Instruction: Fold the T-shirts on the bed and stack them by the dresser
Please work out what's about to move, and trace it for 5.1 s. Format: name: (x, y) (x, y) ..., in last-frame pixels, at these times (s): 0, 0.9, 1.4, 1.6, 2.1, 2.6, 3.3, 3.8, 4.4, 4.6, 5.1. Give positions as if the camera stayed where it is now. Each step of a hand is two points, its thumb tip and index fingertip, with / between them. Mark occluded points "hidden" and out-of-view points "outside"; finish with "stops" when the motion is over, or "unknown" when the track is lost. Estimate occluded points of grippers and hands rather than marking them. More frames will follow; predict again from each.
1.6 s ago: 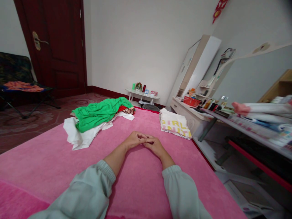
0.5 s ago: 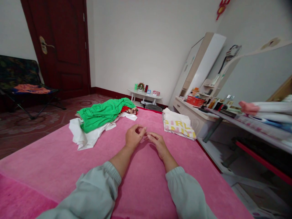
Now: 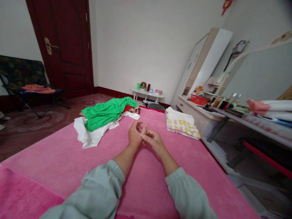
left hand: (145, 126)/(143, 123) (147, 126)/(145, 126) (149, 126)/(147, 127) (154, 132)/(152, 130) (153, 136)/(155, 135) (149, 135)/(151, 125) (150, 134)/(148, 120) (150, 134)/(148, 120) (148, 132)/(149, 120) (149, 132)/(149, 120) (151, 131)/(142, 120)
right hand: (142, 135)/(144, 138) (142, 136)/(143, 137) (147, 136)/(145, 129) (151, 136)/(147, 132) (152, 138)/(147, 136) (153, 138)/(154, 128) (150, 134)/(161, 124) (150, 134)/(161, 124) (159, 135)/(159, 123) (158, 134)/(159, 123) (157, 133)/(165, 123)

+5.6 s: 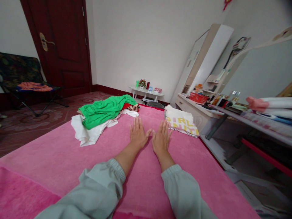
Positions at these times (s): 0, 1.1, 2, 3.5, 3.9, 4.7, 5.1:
green T-shirt: (104, 109) (104, 109) (155, 133) (151, 124) (146, 125) (145, 125) (135, 152)
right hand: (155, 130)/(163, 121) (150, 137)/(150, 132) (172, 127)/(165, 127) (182, 121)/(192, 117) (161, 146)/(162, 135) (154, 135)/(157, 136) (146, 130)/(147, 128)

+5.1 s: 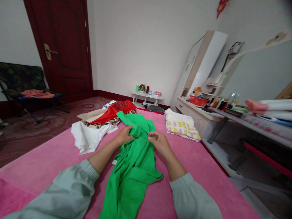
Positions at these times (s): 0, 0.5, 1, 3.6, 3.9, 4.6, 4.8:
green T-shirt: (135, 158) (136, 167) (165, 149) (142, 162) (147, 152) (145, 151) (155, 134)
left hand: (134, 137)/(137, 129) (144, 152)/(159, 146) (154, 165)/(149, 160) (134, 135)/(134, 132) (133, 117)/(134, 112) (133, 109)/(134, 105) (131, 110)/(131, 105)
right hand: (146, 135)/(147, 133) (157, 138)/(159, 140) (182, 134)/(191, 130) (153, 144)/(157, 133) (171, 120)/(172, 117) (166, 121)/(165, 120) (170, 126)/(171, 121)

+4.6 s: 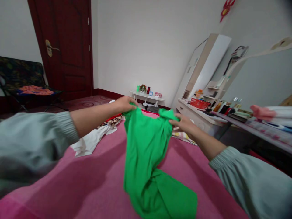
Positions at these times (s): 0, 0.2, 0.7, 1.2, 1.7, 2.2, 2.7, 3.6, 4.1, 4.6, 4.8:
green T-shirt: (146, 158) (156, 140) (156, 142) (155, 140) (147, 155) (146, 156) (144, 157) (137, 157) (139, 155) (141, 157) (143, 157)
left hand: (135, 112)/(135, 108) (133, 113)/(133, 108) (140, 167)/(151, 160) (142, 148)/(148, 147) (97, 169)/(108, 172) (87, 167)/(104, 168) (84, 168)/(94, 174) (124, 120)/(127, 118) (133, 115)/(135, 113) (148, 126)/(145, 120) (155, 136)/(150, 130)
right hand: (170, 126)/(168, 125) (173, 132)/(174, 127) (186, 195)/(181, 167) (186, 172)/(175, 165) (204, 208)/(184, 190) (210, 198)/(210, 212) (208, 215)/(203, 218) (162, 138)/(160, 137) (161, 139)/(159, 138) (162, 138)/(161, 136) (163, 138)/(164, 134)

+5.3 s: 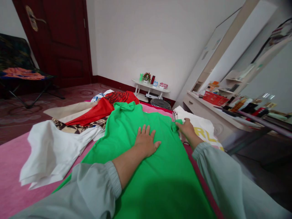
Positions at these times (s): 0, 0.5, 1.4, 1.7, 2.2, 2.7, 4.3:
green T-shirt: (151, 161) (153, 158) (145, 156) (144, 158) (147, 167) (147, 167) (144, 148)
right hand: (177, 123)/(184, 118) (195, 119)/(191, 115) (165, 114)/(167, 113) (150, 117)/(149, 113) (163, 143)/(160, 137) (190, 178)/(184, 169) (155, 115)/(157, 109)

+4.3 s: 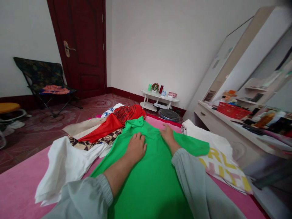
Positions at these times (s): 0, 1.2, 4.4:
green T-shirt: (148, 167) (151, 172) (157, 183)
left hand: (146, 144)/(145, 141) (150, 145)/(145, 133) unknown
right hand: (161, 130)/(163, 124) (163, 141)/(168, 134) (166, 142)/(165, 138)

